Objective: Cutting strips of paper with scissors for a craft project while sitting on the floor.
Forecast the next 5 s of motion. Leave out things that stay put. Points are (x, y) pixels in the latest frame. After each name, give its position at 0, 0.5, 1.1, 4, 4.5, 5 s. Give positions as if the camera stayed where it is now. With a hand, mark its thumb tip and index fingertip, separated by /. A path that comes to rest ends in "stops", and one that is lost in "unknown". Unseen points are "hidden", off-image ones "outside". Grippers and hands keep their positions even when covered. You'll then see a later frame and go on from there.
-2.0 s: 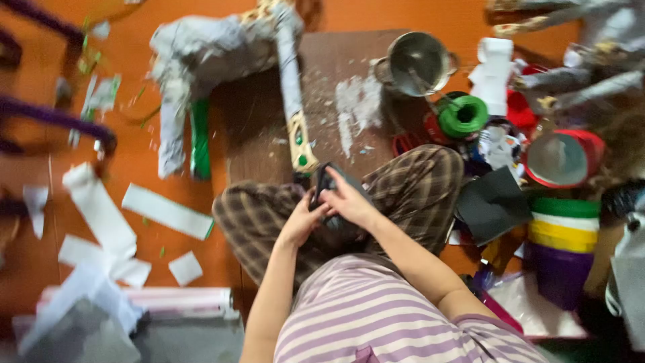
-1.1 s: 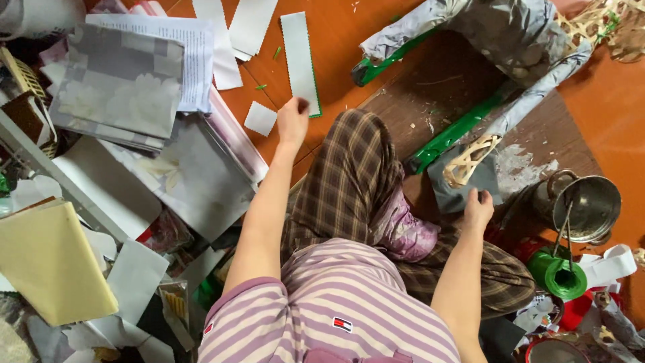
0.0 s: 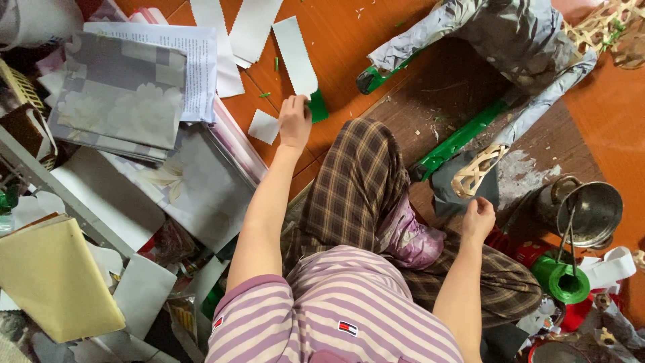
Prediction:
dark grey paper square: (464, 186) (467, 186) (479, 201) stops
white and green zigzag-edged paper strip: (298, 67) (306, 63) (364, 47) stops
paper-covered animal frame with green legs: (509, 42) (509, 42) (530, 34) outside stops
left hand: (305, 109)/(307, 101) (320, 117)/(317, 104) (387, 130)/(387, 121) (416, 100)/(392, 88) unknown
right hand: (473, 199)/(479, 197) (468, 201)/(471, 198) (522, 173)/(491, 161) outside outside outside

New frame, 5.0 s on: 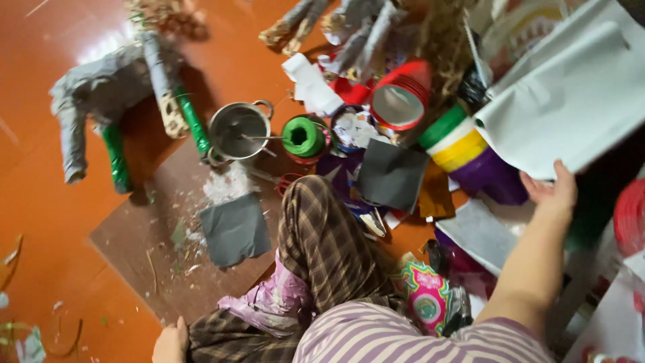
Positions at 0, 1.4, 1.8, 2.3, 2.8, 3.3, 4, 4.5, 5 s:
large green and white paper sheets: (564, 101) (141, 263) (143, 260) (162, 247) (168, 242) (156, 250) (137, 269) (138, 272) (133, 269)
right hand: (556, 161)/(547, 154) (211, 240)/(206, 224) (226, 228)/(216, 216) (236, 208)/(233, 204) (240, 207)/(237, 198) (207, 246)/(204, 240) (205, 312)/(209, 311) (230, 297)/(230, 299) (235, 293)/(232, 286)

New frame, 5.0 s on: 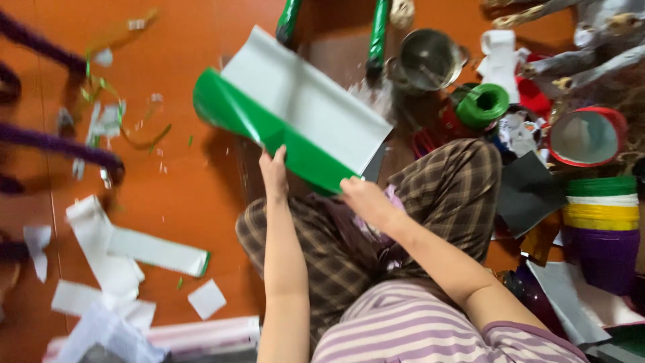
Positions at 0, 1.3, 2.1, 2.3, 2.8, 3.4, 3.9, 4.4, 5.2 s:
large green and white paper sheets: (292, 111) (277, 126) (288, 112) (292, 113) (296, 112) (287, 113) (290, 112) (292, 112) (299, 122)
left hand: (284, 149)/(276, 138) (280, 151)/(274, 142) (316, 172)/(308, 150) (318, 171)/(310, 150) (314, 163)/(307, 145) (311, 168)/(303, 146) (302, 153)/(298, 143) (309, 159)/(298, 141) (283, 183)/(266, 160)
right hand: (342, 198)/(346, 191) (333, 198)/(320, 195) (331, 188)/(334, 184) (336, 183)/(321, 172) (331, 183)/(339, 181) (336, 177)/(329, 167) (328, 186)/(333, 185) (327, 186)/(336, 183) (369, 128)/(380, 116)

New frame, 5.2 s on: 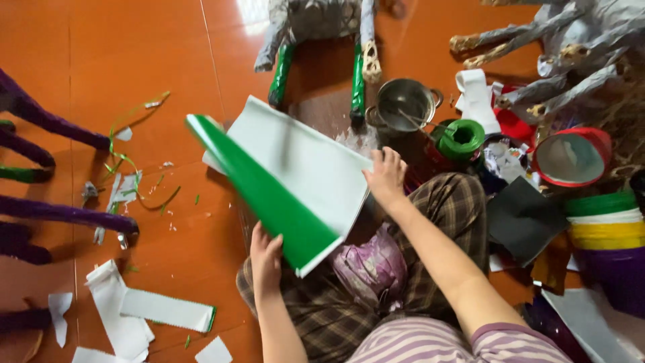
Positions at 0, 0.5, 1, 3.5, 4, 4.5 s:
large green and white paper sheets: (292, 176) (296, 164) (302, 158) (340, 171) stops
folded bundle of green and white paper: hidden hidden hidden (191, 303) (202, 305) (217, 299)
left hand: (283, 237)/(266, 216) (280, 259)/(263, 237) (287, 233)/(274, 209) unknown
right hand: (360, 171)/(369, 159) (311, 223)/(299, 198) (316, 183)/(307, 178) (308, 242)/(306, 236) (292, 251)/(298, 249) (288, 304)/(261, 290)

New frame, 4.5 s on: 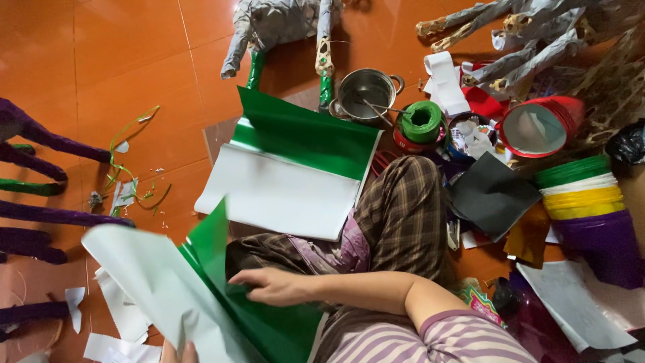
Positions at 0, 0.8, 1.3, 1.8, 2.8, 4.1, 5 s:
large green and white paper sheets: (290, 166) (290, 166) (290, 166) (267, 178) (266, 171) (224, 163) (221, 169)
folded bundle of green and white paper: (197, 297) (384, 169) (476, 202) (590, 245) hidden hidden hidden
left hand: (191, 343)/(184, 312) (292, 255)/(284, 226) (251, 233)/(249, 229) (224, 232)/(214, 232) (199, 219)/(194, 214) (194, 282)/(193, 284) (162, 277)/(168, 276)
right hand: (255, 297)/(232, 286) (446, 180)/(449, 173) outside (369, 172)/(363, 162) (326, 189)/(331, 189) (313, 168)/(313, 158) (294, 152)/(298, 159)

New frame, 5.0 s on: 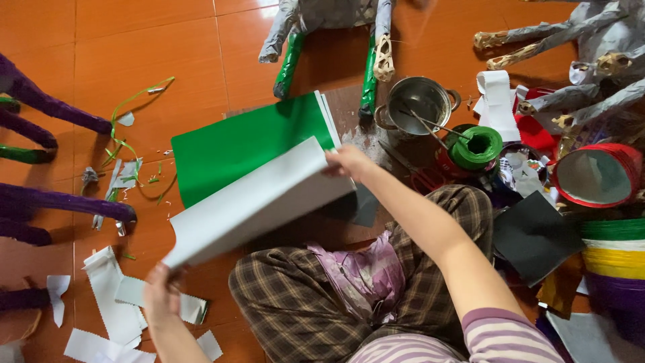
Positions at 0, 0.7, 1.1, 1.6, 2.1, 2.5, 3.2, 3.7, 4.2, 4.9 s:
large green and white paper sheets: (260, 182) (229, 144) (238, 162) (242, 163) (240, 163) (238, 163) (236, 163) (239, 167) (249, 170) (249, 163)
left hand: (157, 266)/(163, 265) (197, 264)/(197, 266) (205, 267)/(208, 271) (205, 267)/(212, 271) (206, 266)/(207, 274) (206, 262)/(206, 271) (206, 264)/(204, 270) (256, 253)/(241, 236) (265, 262)/(247, 246) (228, 280)/(220, 248)
right hand: (325, 153)/(327, 161) (332, 160)/(333, 155) (338, 176)/(343, 175) (344, 168)/(348, 174) (339, 177)/(336, 166) (338, 176)/(333, 167) (336, 175)/(333, 167) (338, 177)/(336, 170) (246, 241)/(229, 234) (312, 193)/(301, 177)

